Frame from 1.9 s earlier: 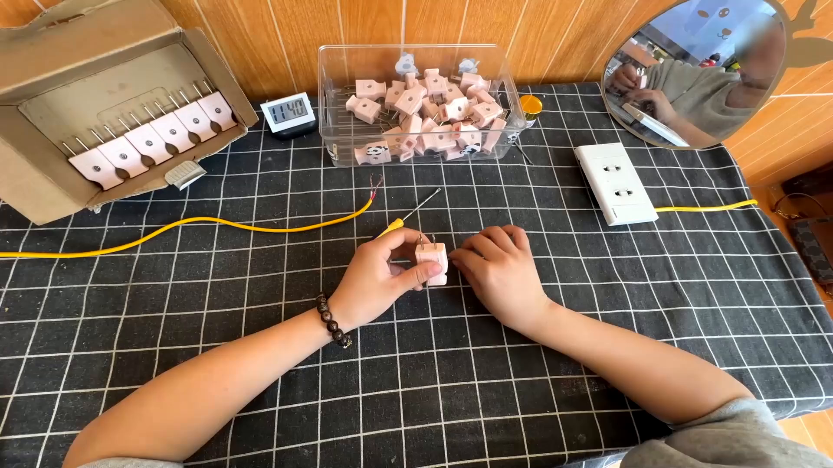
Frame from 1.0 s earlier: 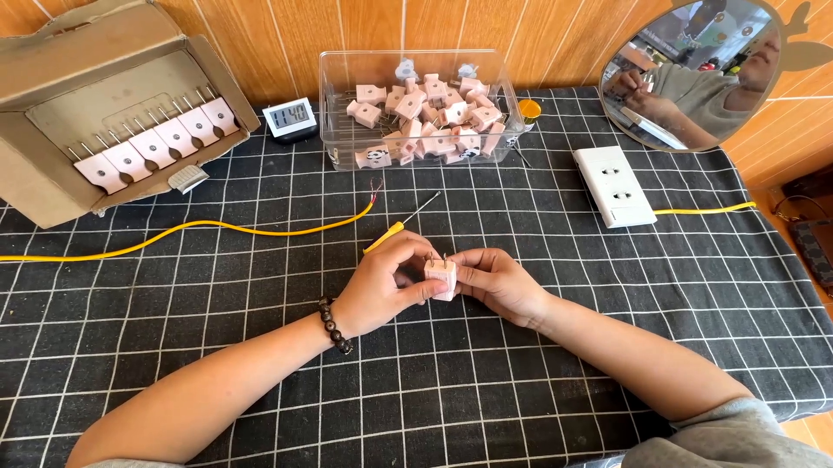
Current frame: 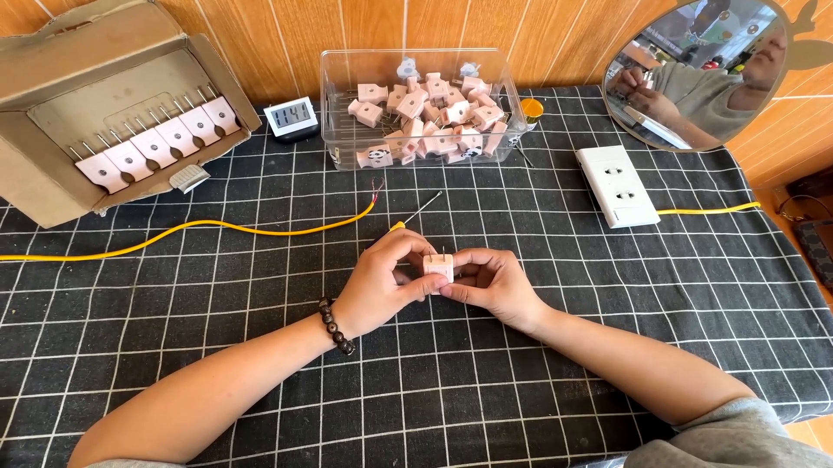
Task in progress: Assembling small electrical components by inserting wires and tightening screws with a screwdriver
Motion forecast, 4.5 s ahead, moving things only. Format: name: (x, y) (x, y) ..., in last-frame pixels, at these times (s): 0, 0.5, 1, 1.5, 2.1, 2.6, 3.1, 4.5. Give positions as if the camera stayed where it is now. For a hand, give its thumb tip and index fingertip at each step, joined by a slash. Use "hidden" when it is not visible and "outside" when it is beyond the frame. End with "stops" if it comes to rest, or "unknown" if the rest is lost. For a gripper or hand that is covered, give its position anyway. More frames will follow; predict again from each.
pink two-pin plug: (439, 269) (456, 254) (455, 247) (455, 246) (454, 247) (454, 247) (446, 253) (447, 253)
yellow and blue screwdriver: (401, 225) (398, 229) (369, 240) (358, 286) (407, 268) (410, 267) (429, 270) (423, 269)
left hand: (443, 279)/(432, 260) (386, 249)/(382, 227) (349, 219)/(355, 231) (374, 298)/(363, 300) (420, 282)/(401, 267) (424, 279)/(402, 265) (438, 307)/(424, 270) (403, 289)/(408, 286)
right hand: (440, 292)/(439, 271) (452, 266)/(450, 256) (456, 257)/(451, 250) (456, 257)/(452, 249) (457, 262)/(450, 245) (457, 264)/(453, 250) (446, 274)/(452, 262) (449, 271)/(453, 260)

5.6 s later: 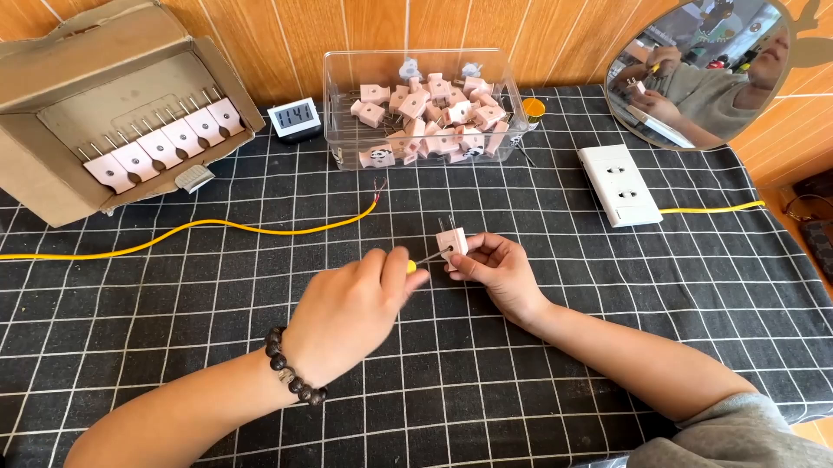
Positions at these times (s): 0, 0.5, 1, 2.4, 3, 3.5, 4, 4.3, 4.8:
pink two-pin plug: (452, 246) (453, 248) (459, 241) (462, 245) (499, 226) (509, 240) (498, 207) (473, 242) (454, 278)
yellow and blue screwdriver: (411, 266) (418, 269) (415, 270) (439, 266) (427, 250) (442, 269) (429, 243) (408, 243) (416, 239)
left hand: (426, 282)/(399, 260) (407, 275)/(412, 284) (419, 284)/(407, 270) (424, 284)/(435, 276) (402, 259)/(426, 231) (434, 280)/(451, 278) (417, 257)/(421, 241) (444, 261)/(444, 227) (443, 296)/(442, 279)
right hand: (454, 261)/(457, 253) (452, 262)/(455, 253) (458, 258)/(455, 241) (456, 262)/(469, 253) (487, 239)/(509, 230) (495, 251)/(520, 244) (487, 217)/(498, 211) (465, 264)/(476, 241) (444, 309)/(448, 273)

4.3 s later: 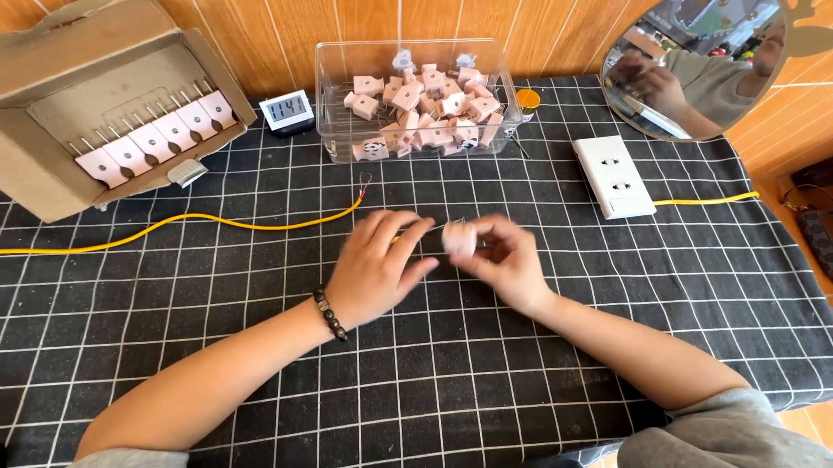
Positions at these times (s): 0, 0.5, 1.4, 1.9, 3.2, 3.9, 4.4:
pink two-pin plug: (459, 239) (439, 277) (184, 70) (171, 59) stops
yellow and blue screwdriver: (397, 239) (405, 235) (405, 235) (405, 235) hidden (367, 204) (395, 237)
pink plug body: hidden hidden hidden hidden (452, 233) (467, 222) (467, 226)
left hand: (433, 257)/(432, 223) (431, 293)/(430, 275) (191, 70)/(177, 57) (206, 82)/(200, 56) (449, 260)/(454, 216) (364, 211)/(363, 193) (385, 248)/(403, 235)
right hand: (455, 259)/(466, 236) (433, 305)/(437, 269) (436, 294)/(436, 289) (434, 288)/(433, 283) (458, 239)/(439, 232) (484, 213)/(453, 201) (484, 221)/(452, 204)

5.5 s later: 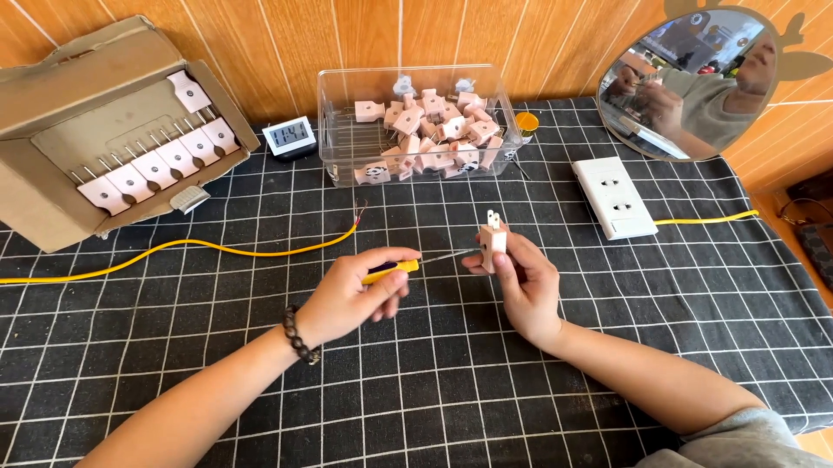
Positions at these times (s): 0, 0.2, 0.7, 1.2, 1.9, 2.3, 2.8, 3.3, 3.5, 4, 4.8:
yellow and blue screwdriver: (407, 266) (408, 261) (406, 257) (402, 256) (396, 264) (398, 263) (399, 258) (398, 257) (395, 261) (399, 258) (398, 245)
pink plug body: (493, 246) (490, 245) (489, 246) (483, 245) (477, 250) (478, 248) (478, 245) (478, 246) (475, 249) (478, 244) (480, 239)
left hand: (400, 278)/(417, 255) (398, 266)/(412, 250) (397, 266)/(407, 235) (395, 262)/(408, 235) (379, 246)/(394, 257) (389, 253)/(399, 250) (396, 266)/(404, 238) (394, 263)/(404, 237) (382, 247)/(393, 254) (396, 266)/(404, 234) (399, 256)/(403, 233)
right hand: (502, 254)/(494, 224) (494, 251)/(489, 222) (493, 252)/(489, 222) (489, 249)/(483, 224) (482, 254)/(477, 225) (481, 251)/(476, 225) (484, 246)/(475, 225) (482, 247)/(474, 226) (480, 250)/(473, 227) (480, 246)/(473, 226) (477, 242)/(475, 222)

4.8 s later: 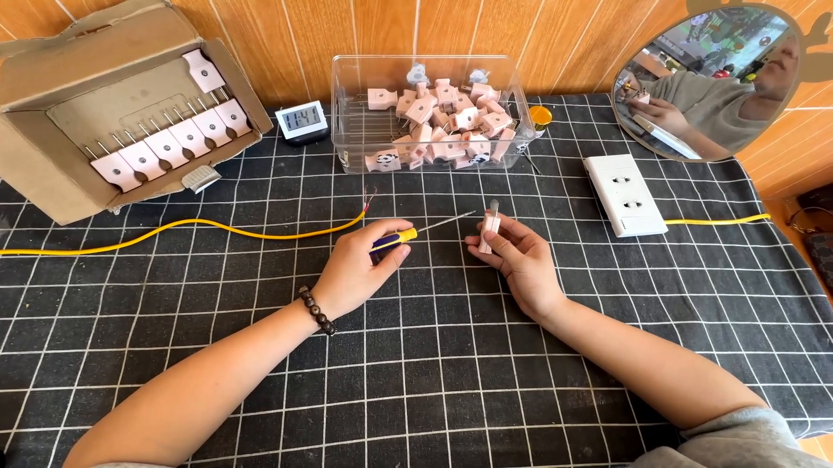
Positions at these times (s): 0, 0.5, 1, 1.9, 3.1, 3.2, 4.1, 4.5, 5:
yellow and blue screwdriver: (407, 234) (419, 252) (416, 250) (417, 253) (412, 245) stops
pink plug body: (489, 231) (482, 230) (483, 232) (494, 232) (507, 232) (509, 234) (531, 200) (541, 190) (532, 200)
pink plug cover half: hidden hidden hidden (471, 233) (487, 228) (488, 226) (500, 206) stops
left hand: (407, 245)/(412, 222) (415, 256)/(425, 241) (413, 257)/(423, 241) (414, 262)/(423, 247) (409, 254)/(415, 239) stops
right hand: (486, 234)/(485, 215) (473, 244)/(481, 215) (477, 236)/(481, 213) (497, 235)/(485, 212) (485, 239)/(490, 207) (483, 235)/(486, 212) (516, 204)/(518, 185) (531, 196)/(556, 161) (464, 266)/(461, 250)

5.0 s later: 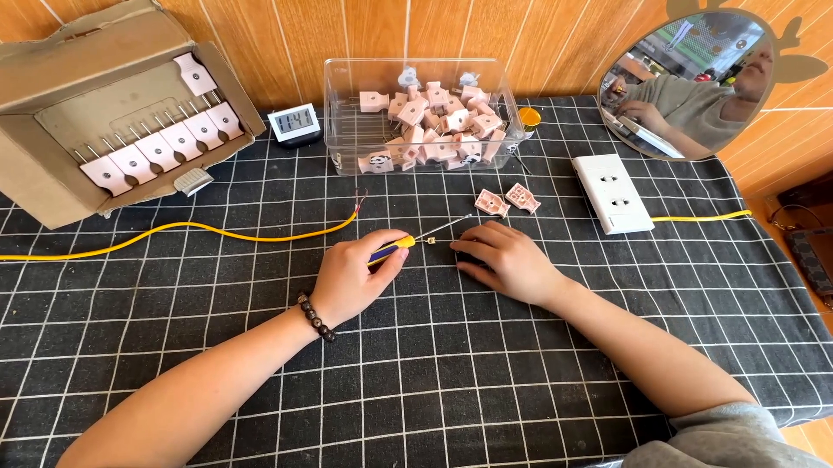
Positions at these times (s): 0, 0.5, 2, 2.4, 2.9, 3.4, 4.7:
metal plug prong: hidden hidden (457, 267) (457, 265) (476, 230) stops
right hand: (458, 263)/(455, 248) (466, 253)/(456, 244) (462, 269)/(453, 263) (464, 264)/(455, 261) (474, 236)/(463, 232) (479, 231)/(471, 227) (477, 231)/(470, 226)

